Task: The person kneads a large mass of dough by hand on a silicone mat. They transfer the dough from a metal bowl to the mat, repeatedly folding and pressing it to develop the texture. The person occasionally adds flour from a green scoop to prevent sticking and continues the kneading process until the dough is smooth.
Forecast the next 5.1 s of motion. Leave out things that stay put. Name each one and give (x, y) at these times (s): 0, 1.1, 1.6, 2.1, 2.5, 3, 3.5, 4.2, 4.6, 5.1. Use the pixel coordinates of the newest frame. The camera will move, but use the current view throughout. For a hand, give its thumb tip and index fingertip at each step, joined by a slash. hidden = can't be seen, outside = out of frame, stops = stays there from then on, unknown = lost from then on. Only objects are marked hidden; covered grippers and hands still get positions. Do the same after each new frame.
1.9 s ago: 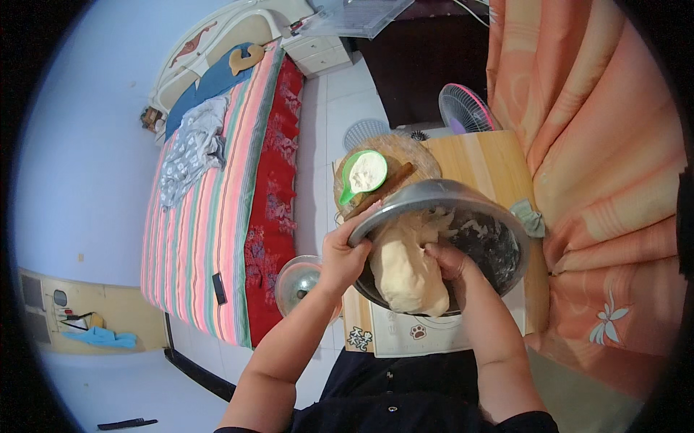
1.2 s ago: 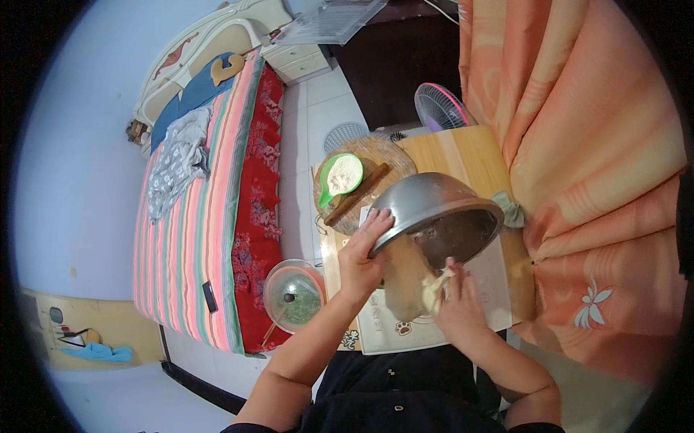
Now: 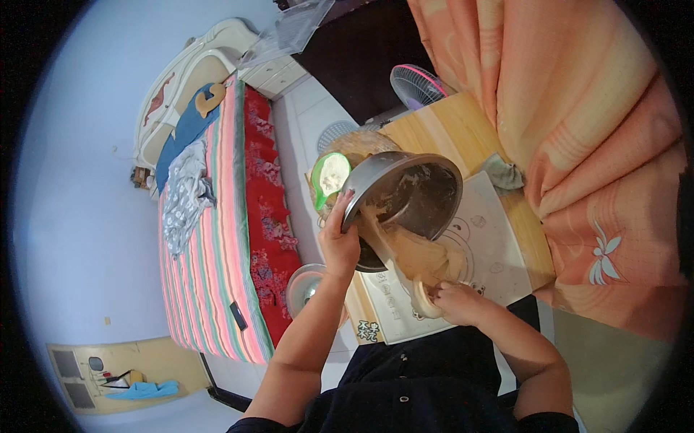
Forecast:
stainless steel bowl: (401, 208) (416, 192) (374, 181) (361, 161) (430, 177) (440, 159) (438, 152) stops
left hand: (348, 225)/(348, 195) (364, 243)/(380, 221) (316, 211)/(311, 176) (316, 201)/(303, 183) (393, 205)/(383, 191) (397, 179)/(379, 157) (400, 176)/(385, 154) stops
right hand: (443, 310)/(436, 306) (384, 234)/(389, 204) (384, 275)/(386, 277) (432, 272)/(434, 249) (482, 210)/(481, 199) (436, 207)/(432, 196) (423, 162)/(427, 147) (454, 194)/(453, 185) (453, 159)/(456, 141) (453, 190)/(448, 170)

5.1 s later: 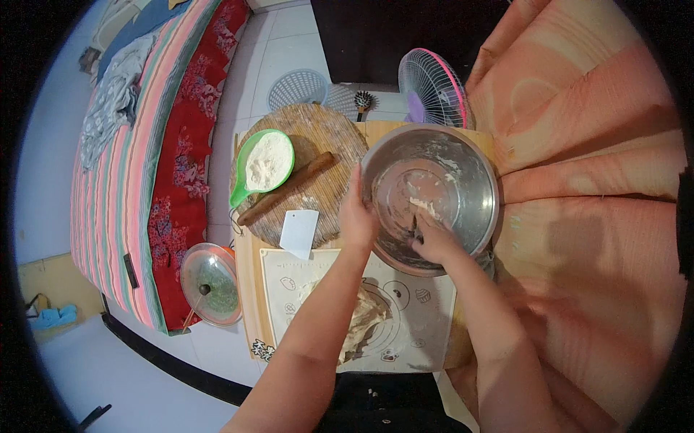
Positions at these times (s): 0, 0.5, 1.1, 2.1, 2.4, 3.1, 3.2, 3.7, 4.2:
right hand: (414, 242)/(419, 212) (426, 248)/(431, 210) (426, 217)/(432, 195) (425, 235)/(431, 216) (429, 206)/(436, 200) (443, 224)/(443, 198) (439, 214)/(445, 194) (400, 198)/(397, 169) (385, 222)/(378, 193)

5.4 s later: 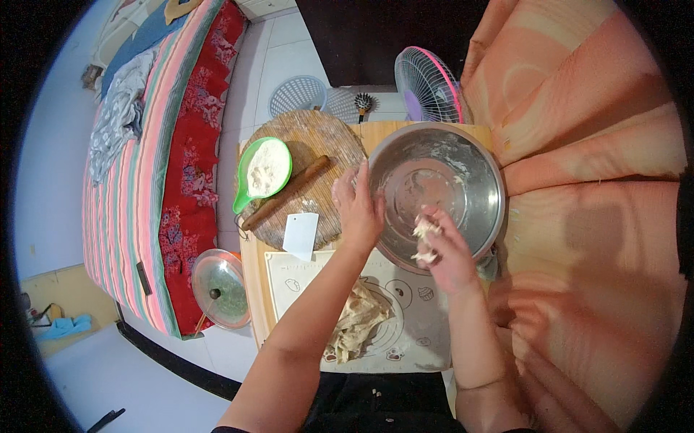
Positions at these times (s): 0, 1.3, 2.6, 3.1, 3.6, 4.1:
large mass of dough: (360, 319) (333, 318) (345, 303) stops
left hand: (376, 188)/(362, 159) (307, 328)/(306, 312) (338, 350)/(343, 339) (333, 351)/(343, 350) (337, 326)/(340, 320) (337, 329)/(331, 302)
right hand: (430, 234)/(424, 211) (322, 364)/(326, 323) (332, 353)/(329, 320) (328, 352)/(343, 311) (331, 365)/(342, 319) (348, 336)/(347, 307)

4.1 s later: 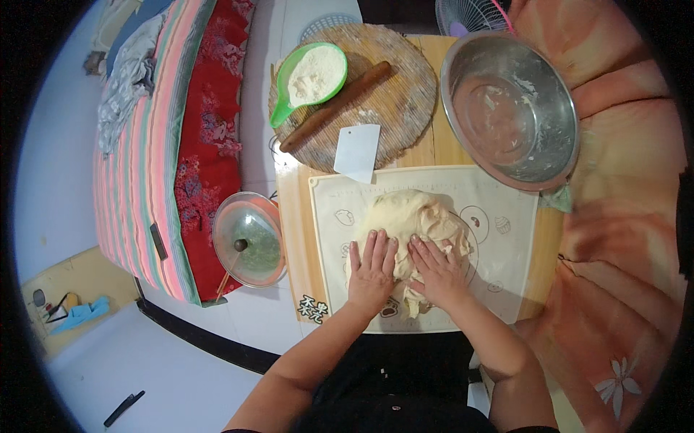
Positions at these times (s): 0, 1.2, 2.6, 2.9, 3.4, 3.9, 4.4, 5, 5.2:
large mass of dough: (410, 245) (414, 277) (413, 286) (412, 262) (404, 261) (429, 262) (425, 263) (422, 268) (422, 269)
left hand: (395, 275)/(392, 239) (389, 295)/(406, 263) (394, 311)/(406, 286) (395, 261)/(399, 229) (368, 269)/(348, 240) (419, 284)/(404, 269) (338, 271)/(330, 264) (358, 265)/(373, 273) (368, 268)/(382, 276)
right hand: (410, 283)/(411, 245) (423, 314)/(417, 281) (414, 318)/(411, 291) (417, 256)/(415, 232) (426, 265)/(441, 218) (421, 299)/(442, 237) (368, 297)/(359, 272) (420, 304)/(417, 293) (430, 304)/(427, 293)

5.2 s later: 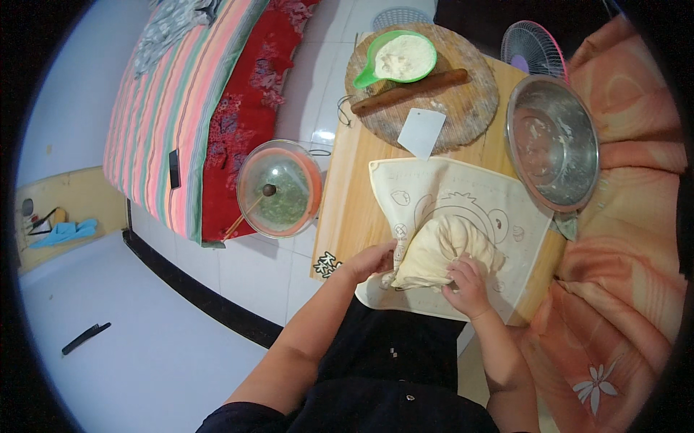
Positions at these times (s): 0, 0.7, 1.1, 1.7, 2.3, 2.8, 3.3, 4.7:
large mass of dough: (445, 253) (448, 251) (465, 264) (460, 254) stops
green flour scoop: (401, 57) (401, 57) (401, 57) (401, 57) (391, 60) (388, 74) (392, 71) (371, 54)
round woven tray: (423, 89) (423, 89) (423, 89) (423, 89) (423, 89) (423, 89) (423, 88) (396, 74)
wooden rolling pin: (410, 92) (410, 92) (410, 92) (410, 92) (410, 92) (410, 92) (410, 92) (395, 89)
white dough scraper: (421, 132) (421, 132) (421, 132) (421, 132) (421, 132) (421, 132) (421, 132) (411, 108)
left hand: (395, 242)/(404, 252) (358, 230)/(349, 232) (357, 229)/(349, 229) (382, 125)/(383, 111) (362, 80)/(357, 76) (351, 87)/(342, 76) (348, 85)/(333, 79) (335, 69)/(328, 60)
right hand: (446, 286)/(448, 274) (384, 264)/(390, 241) (476, 295)/(472, 275) (463, 287)/(467, 266) (452, 280)/(462, 259) (456, 279)/(465, 258) (485, 276)/(487, 262) (476, 85)/(467, 79)

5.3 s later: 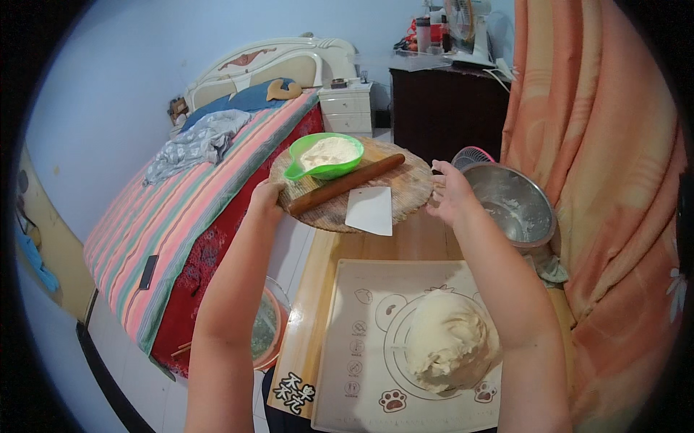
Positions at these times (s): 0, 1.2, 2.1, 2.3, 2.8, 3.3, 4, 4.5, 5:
large mass of dough: (450, 341) (450, 341) (443, 346) (446, 339) (441, 338) (427, 359) (429, 339) (428, 378) (433, 335)
green flour scoop: (326, 156) (487, 176) stops
round woven tray: (352, 184) (498, 200) stops
wooden rolling pin: (347, 184) (501, 205) stops
white dough scraper: (370, 210) (516, 234) (524, 233) stops
left hand: (285, 181)/(288, 172) (438, 191)/(432, 189) (439, 352)/(443, 299) (432, 320)/(439, 285) (416, 354)/(441, 330) (405, 402)/(435, 333) (418, 323)/(418, 277) (402, 404)/(418, 364) (420, 333)/(424, 293)
right hand: (434, 161)/(423, 170) (562, 212)/(555, 210) (442, 359)/(458, 298) (444, 334)/(457, 287) (444, 354)/(463, 316) (431, 386)/(457, 317) (435, 320)/(437, 290) (447, 407)/(450, 348) (439, 337)/(444, 292)

